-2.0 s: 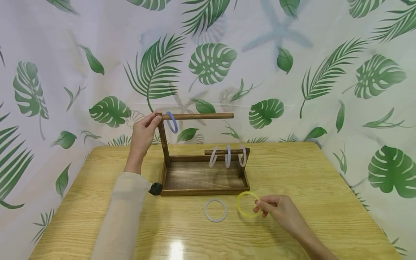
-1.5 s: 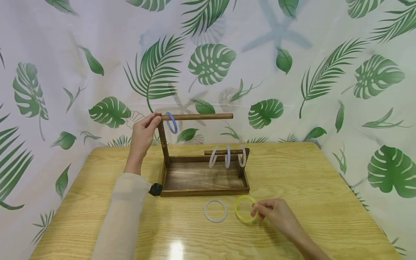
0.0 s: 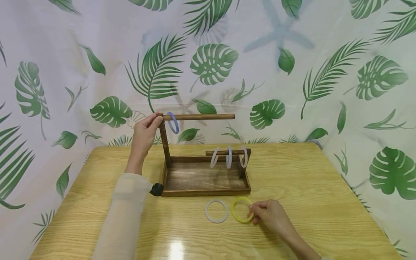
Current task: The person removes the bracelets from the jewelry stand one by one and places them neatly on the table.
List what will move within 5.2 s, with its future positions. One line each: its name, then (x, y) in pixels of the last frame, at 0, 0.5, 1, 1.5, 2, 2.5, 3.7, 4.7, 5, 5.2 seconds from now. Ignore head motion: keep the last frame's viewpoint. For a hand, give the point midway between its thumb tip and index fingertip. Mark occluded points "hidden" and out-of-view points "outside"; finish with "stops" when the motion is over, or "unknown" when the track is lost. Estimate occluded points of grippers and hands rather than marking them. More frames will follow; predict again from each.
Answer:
right hand: (252, 203) (251, 203) (250, 203) (249, 203) (250, 203) (250, 201) (245, 180) (232, 159) (229, 151) (227, 146)

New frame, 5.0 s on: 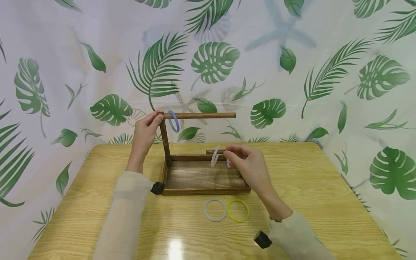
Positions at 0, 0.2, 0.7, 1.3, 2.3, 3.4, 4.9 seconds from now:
right hand: (230, 149) (227, 145) (221, 139) (213, 135) (197, 133) (186, 126) (189, 125)

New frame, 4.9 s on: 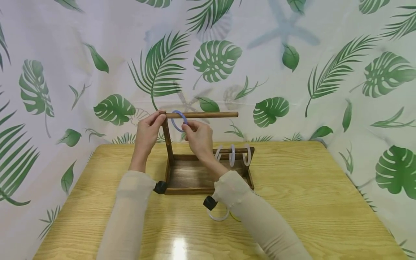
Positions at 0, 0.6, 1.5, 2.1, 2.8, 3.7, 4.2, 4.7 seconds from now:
blue bracelet: (179, 121) (184, 120) (192, 121) (197, 121) (203, 121) (210, 121) (213, 121) (218, 121)
right hand: (191, 125) (196, 125) (203, 125) (207, 125) (213, 125) (221, 125) (224, 124) (229, 125)

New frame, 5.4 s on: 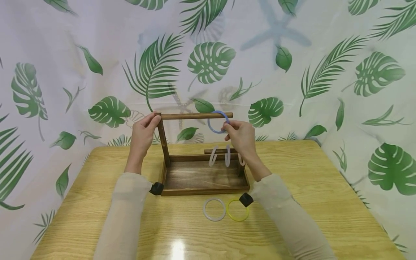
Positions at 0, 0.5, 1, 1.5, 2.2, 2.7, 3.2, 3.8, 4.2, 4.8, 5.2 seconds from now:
blue bracelet: (218, 122) (221, 122) (231, 122) (239, 123) (252, 126) (264, 131) (273, 138) (274, 148) (273, 154) (269, 164) (267, 171)
right hand: (229, 125) (232, 124) (240, 124) (248, 125) (260, 127) (272, 132) (279, 139) (280, 149) (280, 154) (276, 162) (275, 167)

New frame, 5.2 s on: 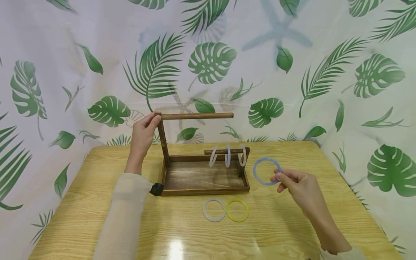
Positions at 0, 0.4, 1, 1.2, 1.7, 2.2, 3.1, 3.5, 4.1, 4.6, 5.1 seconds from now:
blue bracelet: (267, 172) (265, 177) (266, 186) (265, 188) (266, 194) (265, 202) (263, 206) (261, 207) (259, 207) stops
right hand: (275, 168) (273, 174) (272, 180) (272, 183) (273, 188) (272, 195) (270, 200) (269, 200) (268, 199) stops

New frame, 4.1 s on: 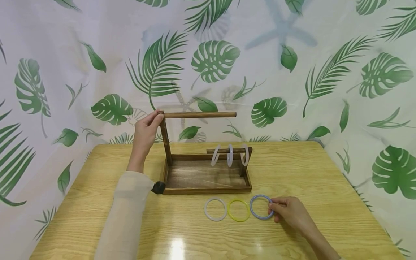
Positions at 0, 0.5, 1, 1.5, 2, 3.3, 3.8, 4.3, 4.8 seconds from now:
right hand: (270, 199) (268, 199) (267, 198) (266, 198) (267, 197) (267, 163) (262, 151) (255, 145) (251, 146)

